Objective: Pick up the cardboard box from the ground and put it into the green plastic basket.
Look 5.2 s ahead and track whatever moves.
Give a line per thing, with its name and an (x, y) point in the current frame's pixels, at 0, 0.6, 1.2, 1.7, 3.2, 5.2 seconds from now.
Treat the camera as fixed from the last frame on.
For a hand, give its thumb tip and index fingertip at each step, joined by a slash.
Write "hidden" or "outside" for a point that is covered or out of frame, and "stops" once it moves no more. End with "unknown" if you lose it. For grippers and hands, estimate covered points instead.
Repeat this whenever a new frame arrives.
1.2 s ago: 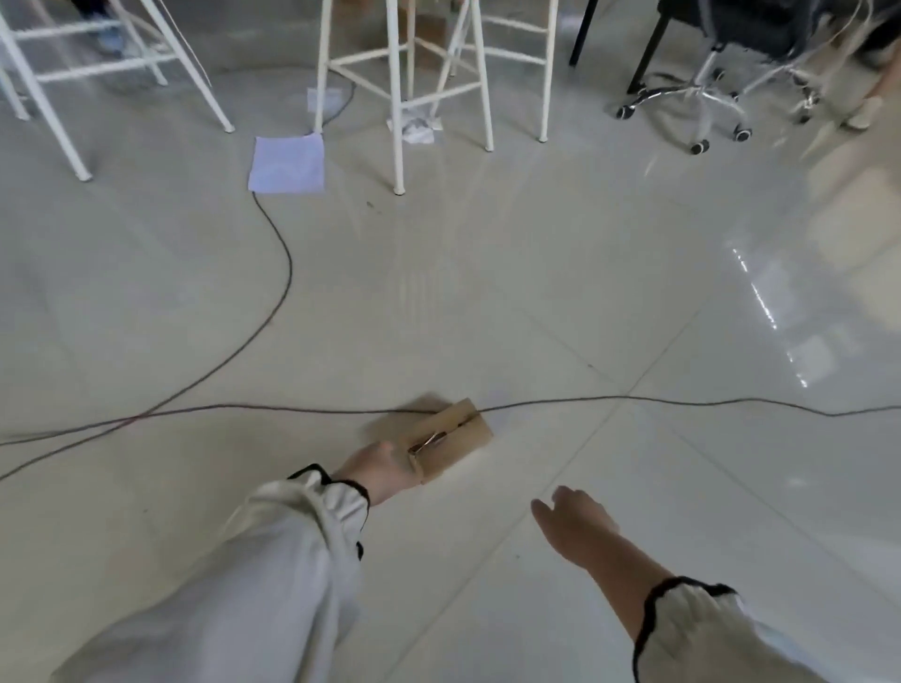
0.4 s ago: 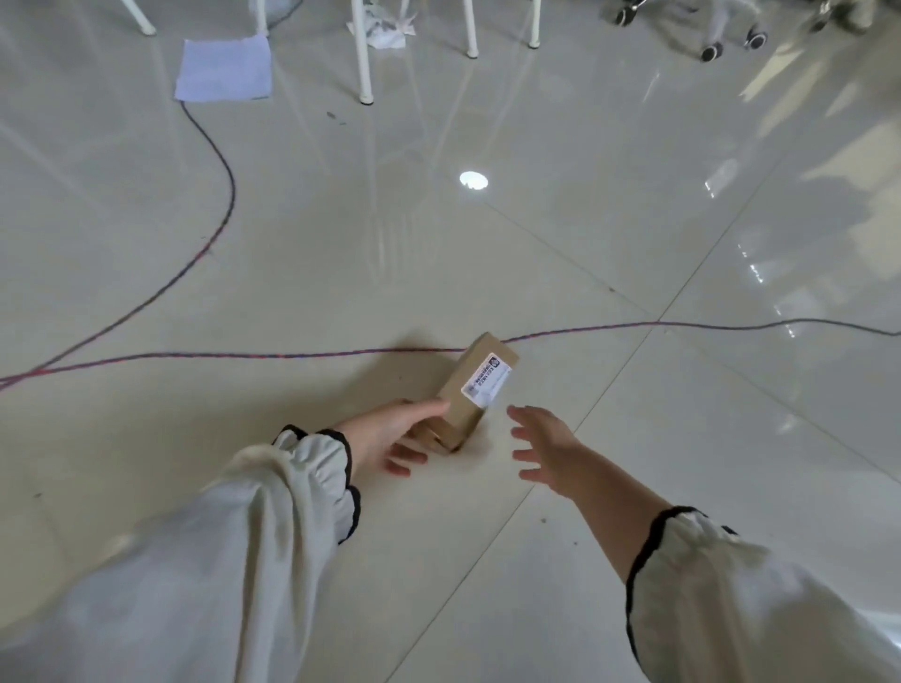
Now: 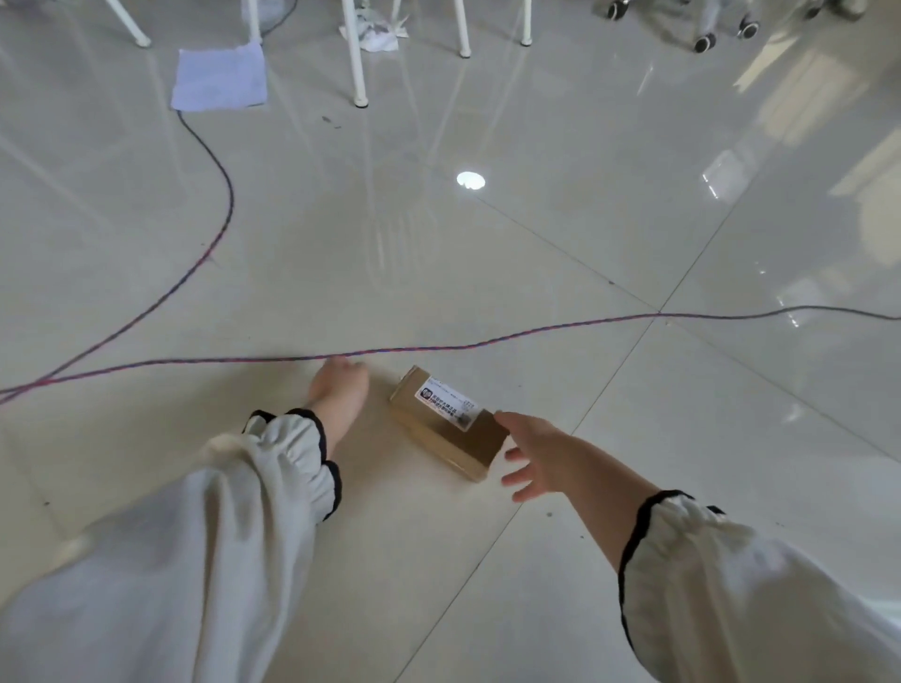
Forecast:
small cardboard box with white label and black handwriting: (448, 421) (453, 422) (470, 381) hidden hidden hidden
left hand: (357, 373)/(366, 382) (398, 389)/(399, 409) (402, 365)/(414, 365) unknown
right hand: (491, 421)/(499, 437) (499, 433)/(501, 422) (534, 399)/(523, 382) unknown

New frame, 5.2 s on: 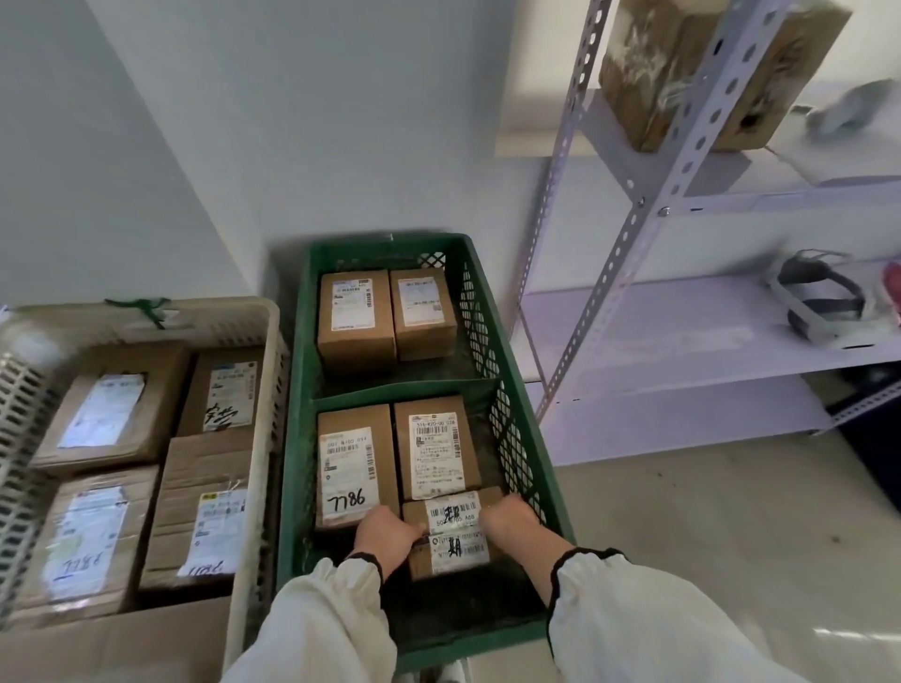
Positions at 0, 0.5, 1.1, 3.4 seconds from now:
left hand: (423, 528)/(412, 532) (410, 523)/(401, 528) (396, 489)/(387, 498) unknown
right hand: (492, 512)/(494, 513) (483, 516)/(488, 515) (472, 499)/(478, 499) unknown

